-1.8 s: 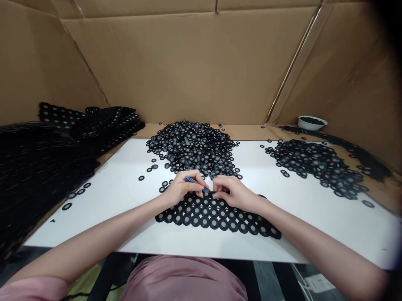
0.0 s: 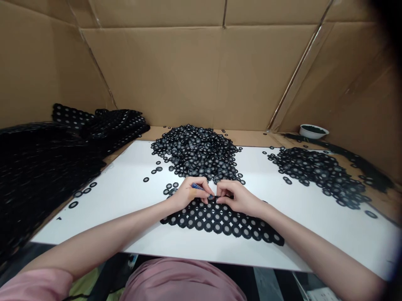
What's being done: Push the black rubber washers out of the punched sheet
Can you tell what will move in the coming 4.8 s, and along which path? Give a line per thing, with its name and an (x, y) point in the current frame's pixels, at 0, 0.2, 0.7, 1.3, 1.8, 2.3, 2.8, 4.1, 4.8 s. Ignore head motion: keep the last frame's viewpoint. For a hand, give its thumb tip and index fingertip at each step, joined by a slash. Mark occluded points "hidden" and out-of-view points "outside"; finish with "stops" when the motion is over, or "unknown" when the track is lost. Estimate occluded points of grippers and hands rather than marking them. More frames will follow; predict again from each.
small blue hand tool: (199, 188) (198, 187) (195, 188) (198, 192) (197, 193) (197, 193) (197, 194) (199, 196) (198, 201)
left hand: (209, 195)/(211, 195) (208, 193)/(210, 193) (204, 192)/(204, 192) (208, 198)/(208, 198) (208, 199)/(208, 199) (208, 199)/(208, 200) (207, 199)/(209, 201) (209, 203)/(209, 203) (209, 209)/(209, 209)
right hand: (218, 199)/(222, 200) (217, 209)/(220, 197) (218, 208)/(220, 198) (218, 208)/(221, 199) (218, 208)/(222, 199) (218, 208)/(222, 199) (219, 208)/(222, 199) (218, 221)/(218, 198) (219, 220)/(218, 198)

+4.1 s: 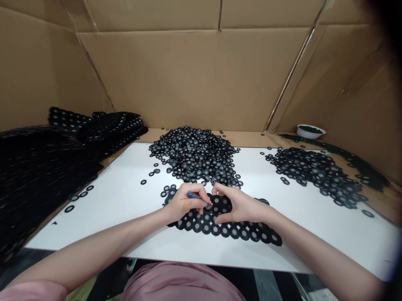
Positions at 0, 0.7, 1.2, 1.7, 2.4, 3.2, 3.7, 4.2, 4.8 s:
small blue hand tool: (197, 198) (195, 203) (195, 204) (196, 203) (195, 202) (197, 208) (197, 207) (191, 200) (195, 211)
left hand: (206, 205)/(206, 205) (206, 211)/(206, 211) (206, 212)/(205, 213) (206, 212)/(206, 212) (205, 213)/(206, 213) (207, 219)/(206, 220) (209, 216)/(208, 216) (201, 209)/(200, 208) (205, 221)/(204, 222)
right hand: (216, 223)/(216, 200) (217, 222)/(216, 200) (217, 222)/(216, 201) (217, 223)/(215, 202) (217, 223)/(215, 204) (218, 224)/(214, 203) (217, 235)/(210, 200) stops

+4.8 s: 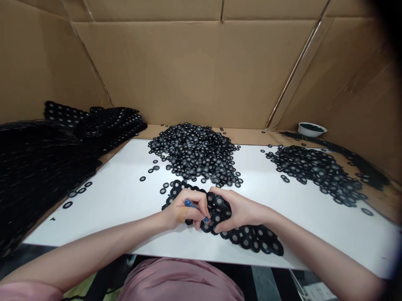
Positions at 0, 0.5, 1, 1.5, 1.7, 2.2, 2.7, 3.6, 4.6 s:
small blue hand tool: (194, 208) (194, 209) (196, 212) (196, 213) (193, 211) (190, 196) (191, 191) (192, 188) (194, 189)
left hand: (205, 219)/(204, 220) (205, 221)/(204, 222) (207, 224)/(206, 225) (210, 228)/(206, 230) (207, 225)/(204, 226) (204, 205)/(202, 206) (205, 196)/(205, 198) (204, 195)/(205, 195) (206, 195)/(206, 195)
right hand: (217, 233)/(212, 203) (218, 234)/(213, 206) (218, 234)/(210, 203) (219, 236)/(211, 204) (227, 235)/(212, 201) (217, 197)/(217, 198) (217, 198)/(219, 201) stops

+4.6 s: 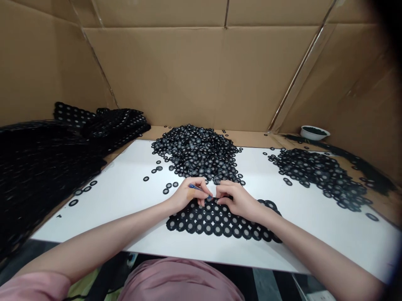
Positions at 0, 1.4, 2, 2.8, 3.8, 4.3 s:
left hand: (209, 196)/(209, 195) (208, 192)/(204, 190) (204, 191)/(197, 188) (205, 197)/(203, 198) (209, 196)/(204, 196) (210, 200)/(207, 202)
right hand: (220, 199)/(224, 203) (220, 199)/(223, 203) (218, 208)/(221, 201) (219, 209)/(220, 200) (225, 206)/(221, 201) (225, 207)/(222, 202)

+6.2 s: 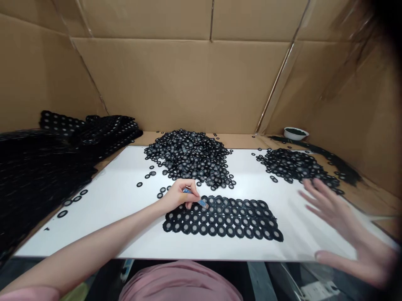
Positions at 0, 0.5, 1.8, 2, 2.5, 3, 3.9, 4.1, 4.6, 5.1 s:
small blue hand tool: (193, 196) (193, 196) (194, 204) (195, 203) (195, 205) (194, 204) (192, 209) (192, 209) (195, 214) (194, 212)
left hand: (203, 199)/(195, 198) (203, 198)/(197, 195) (210, 209)/(210, 209) (210, 208)/(209, 209) (210, 209)/(209, 208) (209, 210)/(207, 211) (209, 219)/(203, 221) (210, 220)/(203, 223) (211, 225)/(206, 229) (212, 220)/(207, 224)
right hand: (304, 243)/(306, 185) (219, 210)/(210, 184) (212, 222)/(214, 204) (212, 222)/(212, 204) (212, 223)/(214, 206) (214, 227)/(214, 206) (215, 228)/(215, 209) (215, 228)/(215, 208) (216, 227)/(216, 209) (217, 236)/(213, 204)

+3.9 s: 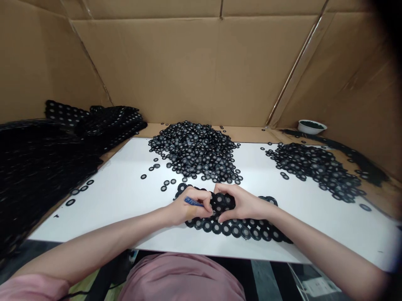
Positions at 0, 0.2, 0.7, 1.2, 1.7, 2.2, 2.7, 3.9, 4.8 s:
small blue hand tool: (195, 203) (195, 203) (198, 208) (197, 207) (195, 208) (196, 210) (195, 210) (189, 198) (191, 191)
left hand: (213, 215)/(207, 216) (213, 216)/(206, 218) (214, 221)/(209, 224) (216, 216)/(211, 220) (213, 223)/(206, 222) (215, 224)/(209, 226) (215, 225)/(207, 227) (210, 211)/(203, 209) (209, 196)/(204, 198)
right hand: (219, 223)/(219, 204) (219, 224)/(219, 204) (219, 223)/(220, 204) (220, 232)/(217, 198) (221, 231)/(212, 195) (221, 231)/(217, 201) (221, 232)/(217, 202) (229, 234)/(218, 200) (218, 199)/(215, 198)

